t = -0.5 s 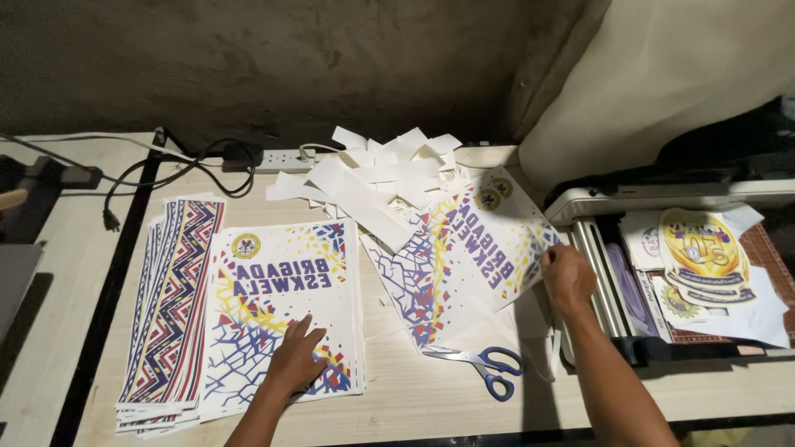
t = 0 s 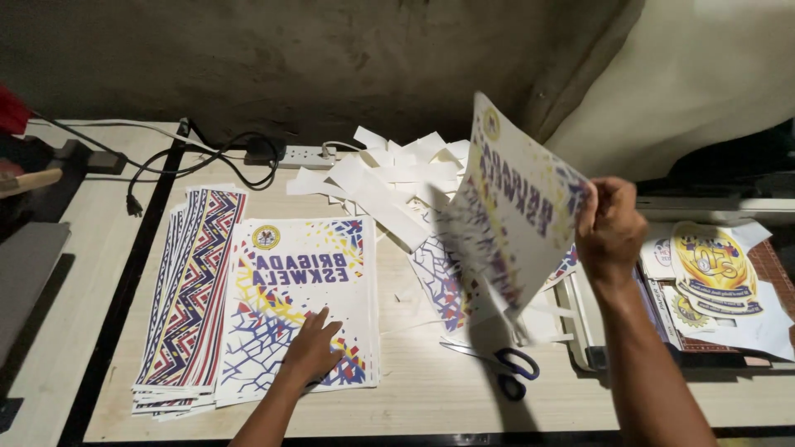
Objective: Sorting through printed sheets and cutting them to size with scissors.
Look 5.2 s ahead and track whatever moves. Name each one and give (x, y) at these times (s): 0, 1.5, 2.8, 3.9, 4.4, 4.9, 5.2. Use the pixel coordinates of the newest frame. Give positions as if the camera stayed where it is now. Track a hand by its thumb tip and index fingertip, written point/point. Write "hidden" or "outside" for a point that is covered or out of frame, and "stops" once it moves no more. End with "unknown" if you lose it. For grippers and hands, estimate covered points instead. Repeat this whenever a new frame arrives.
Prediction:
Brigada Eskwela printed sheet: (515, 211) (299, 291) (293, 326) (293, 326) hidden hidden hidden
Brigada Eskwela printed sheet: (466, 271) (466, 271) (481, 242) (296, 242) (277, 284) (289, 292) (293, 296)
left hand: (340, 355)/(340, 323) (244, 265)/(244, 270) (312, 349)/(313, 316) (279, 258)/(278, 239) (230, 281)/(232, 293) (243, 287)/(237, 298) (256, 320)/(249, 299)
right hand: (589, 185)/(599, 185) (370, 283)/(378, 282) (562, 231)/(569, 239) (471, 142)/(480, 143) (361, 276)/(371, 282) (361, 284)/(370, 288) (443, 333)/(453, 318)

